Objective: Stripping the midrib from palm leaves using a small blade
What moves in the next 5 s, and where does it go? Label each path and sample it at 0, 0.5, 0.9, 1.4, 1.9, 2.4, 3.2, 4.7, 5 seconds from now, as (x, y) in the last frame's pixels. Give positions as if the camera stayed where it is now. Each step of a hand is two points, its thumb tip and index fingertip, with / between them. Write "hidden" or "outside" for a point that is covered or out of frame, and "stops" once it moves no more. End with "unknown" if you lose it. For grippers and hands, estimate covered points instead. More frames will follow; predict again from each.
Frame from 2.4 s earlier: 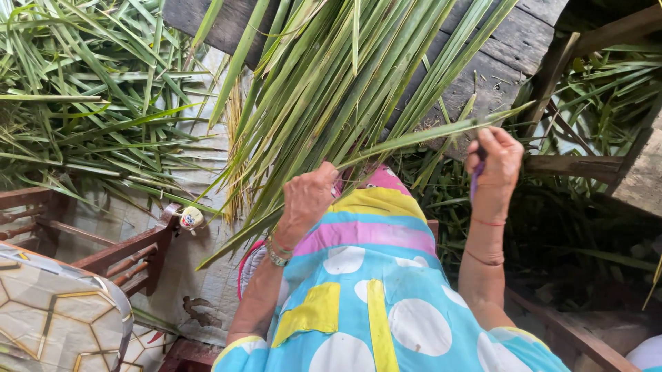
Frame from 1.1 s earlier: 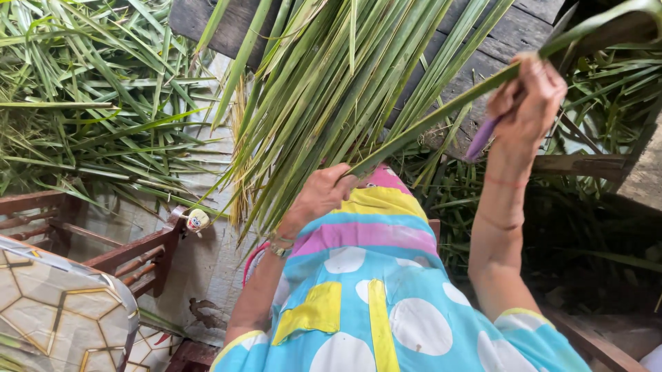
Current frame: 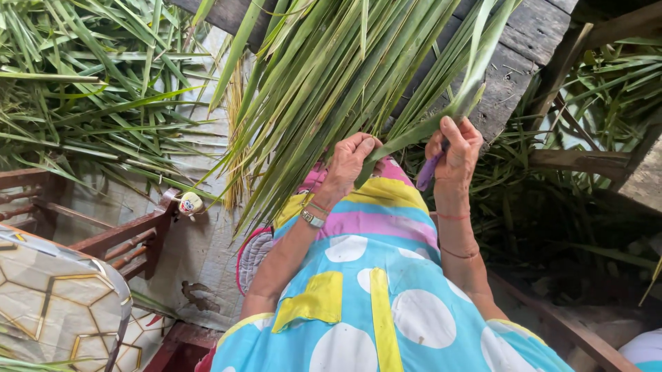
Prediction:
small purple-handled knife: (434, 161) (516, 186) (609, 240) (531, 205) (407, 192) (397, 191) (396, 190) (412, 176) (404, 177)
long green palm leaf: (429, 126) (527, 165) (623, 211) hidden hidden hidden hidden hidden hidden
thin palm leaf midrib: hidden (370, 94) (351, 65) (406, 78) (412, 106) (410, 112) (448, 105) (451, 121) (451, 123)
left hand: (373, 140)/(382, 145) (376, 134)/(383, 142) (358, 131)/(369, 134) (382, 144)/(394, 137) (385, 154)/(395, 152) (376, 157)/(378, 158) (379, 165)/(381, 166) (373, 174)/(374, 175) (375, 175)/(374, 178)
right hand: (444, 118)/(445, 125) (549, 157)/(550, 162) outside/(652, 247) (542, 186)/(542, 178) (402, 181)/(397, 158) (393, 180)/(388, 154) (393, 178)/(390, 158) (408, 163)/(402, 149) (402, 169)/(396, 157)

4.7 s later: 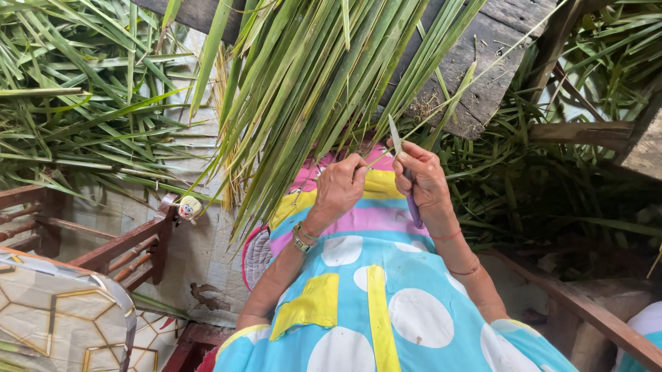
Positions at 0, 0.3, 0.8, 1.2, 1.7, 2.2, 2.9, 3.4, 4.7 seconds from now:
small purple-handled knife: (403, 167) (395, 169) (428, 152) (388, 162) (408, 154) (393, 165) (417, 149) (391, 171) (386, 176)
thin palm leaf midrib: (440, 107) (440, 109) (440, 114) (425, 109) (420, 119) (412, 114) (392, 141) (383, 152) (367, 167)
left hand: (363, 169)/(364, 169) (365, 170)/(364, 173) (333, 180)/(334, 181) (362, 160)/(363, 162) (341, 180)/(345, 187) (369, 159)/(372, 161) (340, 185)/(345, 191) (364, 171)/(367, 175) (358, 175)/(363, 185)
right hand: (399, 154)/(392, 140) (393, 161)/(386, 148) (425, 131)/(418, 121) (385, 154)/(386, 144) (403, 141)/(397, 130) (388, 151)/(384, 138) (415, 135)/(408, 122) (386, 163)/(379, 152) (381, 166)/(371, 155)

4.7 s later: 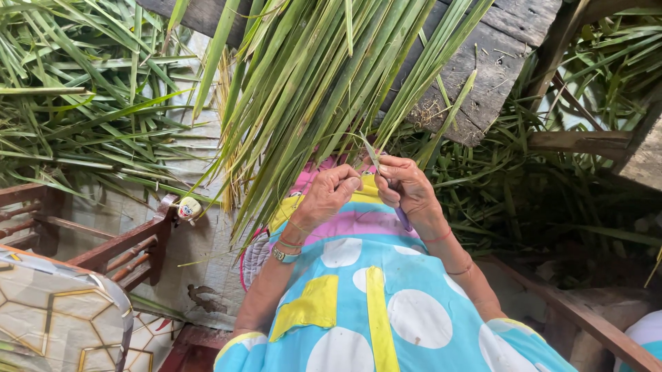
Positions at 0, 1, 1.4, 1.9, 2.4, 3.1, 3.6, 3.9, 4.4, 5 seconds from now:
small purple-handled knife: (386, 180) (437, 171) (519, 124) (496, 128) (431, 142) (399, 172) (393, 189) (391, 187) (395, 178) (408, 168)
thin palm leaf midrib: (367, 170) (400, 133) (478, 112) (478, 111) (459, 105) (471, 110) (477, 116) (482, 122) (473, 109) (464, 104)
left hand: (359, 179)/(363, 189) (369, 155)/(371, 163) (348, 166)/(349, 174) (348, 169)/(351, 173) (360, 164)/(362, 172) (378, 169)/(380, 168) (383, 168)/(378, 175) (386, 171)/(382, 180) (388, 171)/(387, 178) (379, 171)/(381, 177)
right hand: (381, 170)/(372, 159) (427, 145)/(418, 133) (536, 94)/(530, 82) (501, 96)/(494, 91) (431, 125)/(424, 120) (395, 165)/(389, 153) (391, 182)/(380, 158) (391, 182)/(381, 163) (393, 173)/(385, 158) (405, 156)/(396, 151)

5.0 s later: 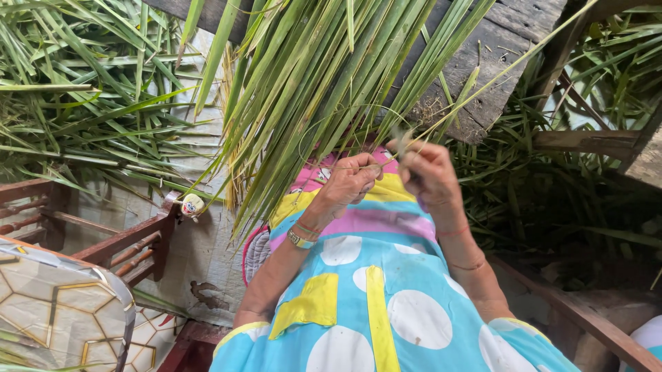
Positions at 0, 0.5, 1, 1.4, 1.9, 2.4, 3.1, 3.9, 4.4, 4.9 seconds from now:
small purple-handled knife: (409, 165) (419, 156) (453, 136) (408, 157) (395, 157) (431, 139) (422, 152) (414, 152) (404, 160) (446, 138)
thin palm leaf midrib: (465, 101) (448, 107) (450, 112) (431, 105) (426, 105) (424, 119) (416, 124) (415, 123) (411, 129) (407, 142)
left hand: (380, 168)/(381, 174) (369, 177)/(370, 182) (354, 186)/(356, 190) (364, 170)/(369, 174) (365, 163)/(370, 167) (359, 176)/(364, 180) (347, 183)/(351, 188) (363, 167)/(369, 171) (368, 172)/(375, 175) (347, 185)/(353, 189)
right hand: (405, 153)/(397, 149) (417, 142)/(406, 135) (455, 113)/(444, 104) (405, 139)/(398, 130) (391, 148)/(385, 142) (431, 117)/(423, 108) (420, 128)/(411, 116) (409, 138)/(401, 127) (401, 152)/(392, 144) (447, 116)/(439, 104)

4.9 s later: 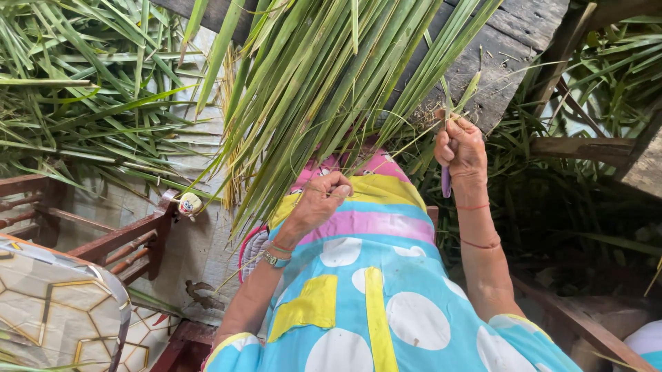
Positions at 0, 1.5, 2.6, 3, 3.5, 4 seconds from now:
small purple-handled knife: (447, 143) (400, 170) (444, 150) (472, 155) (399, 169) (417, 158)
thin palm leaf midrib: (409, 146) (383, 161) (369, 167) (337, 181) (377, 167) (376, 168)
left hand: (348, 187)/(354, 191) (384, 168)/(390, 171) (336, 195)/(339, 201) (336, 180)/(342, 186) (370, 170)/(376, 177) (356, 189)/(358, 197)
right hand: (448, 121)/(440, 109) (400, 164)/(396, 149) (447, 123)/(436, 110) (472, 122)/(468, 120) (395, 160)/(390, 150) (414, 149)/(403, 134)

